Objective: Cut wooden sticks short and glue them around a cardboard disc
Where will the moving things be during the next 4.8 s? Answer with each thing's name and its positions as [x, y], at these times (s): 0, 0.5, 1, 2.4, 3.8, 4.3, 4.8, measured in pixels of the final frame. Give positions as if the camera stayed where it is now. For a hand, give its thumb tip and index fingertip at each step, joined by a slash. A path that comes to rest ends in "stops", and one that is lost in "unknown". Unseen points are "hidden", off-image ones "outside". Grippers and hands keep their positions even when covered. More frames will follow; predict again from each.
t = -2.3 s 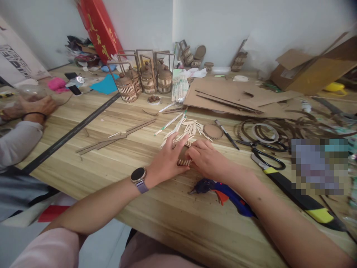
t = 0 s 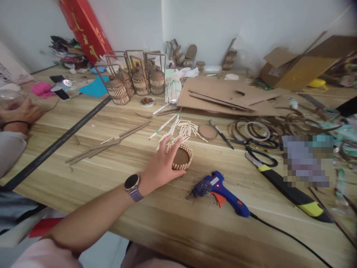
round cardboard base ringed with short sticks: [181, 157] [180, 154] [184, 160] [226, 147] stops
brown cardboard disc: [208, 132] [208, 132] [208, 132] [208, 132] [177, 177] [179, 180] [192, 170]
blue hot glue gun: [219, 190] [219, 190] [219, 190] [219, 190] [220, 184] [235, 179] [272, 189]
left hand: [183, 171]/[184, 138] [185, 170]/[178, 133] [192, 181]/[180, 134] [181, 161]/[189, 154] [161, 181]/[191, 161] [181, 195]/[188, 165] [204, 181]/[199, 153]

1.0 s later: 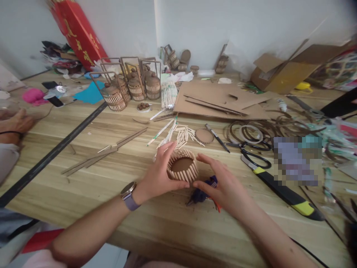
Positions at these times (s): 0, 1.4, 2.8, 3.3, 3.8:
round cardboard base ringed with short sticks: [183, 167] [222, 151] stops
brown cardboard disc: [204, 136] [204, 136] [176, 184] [178, 187] [191, 179]
blue hot glue gun: [210, 188] [210, 188] [218, 189] [232, 185] [266, 195]
left hand: [191, 188]/[178, 142] [180, 168]/[187, 160] [160, 188]/[189, 167] [181, 201]/[187, 171] [203, 188]/[197, 160]
right hand: [196, 180]/[196, 157] [231, 160]/[228, 159] [227, 198]/[231, 199] [233, 195]/[235, 191] [244, 198]/[238, 195]

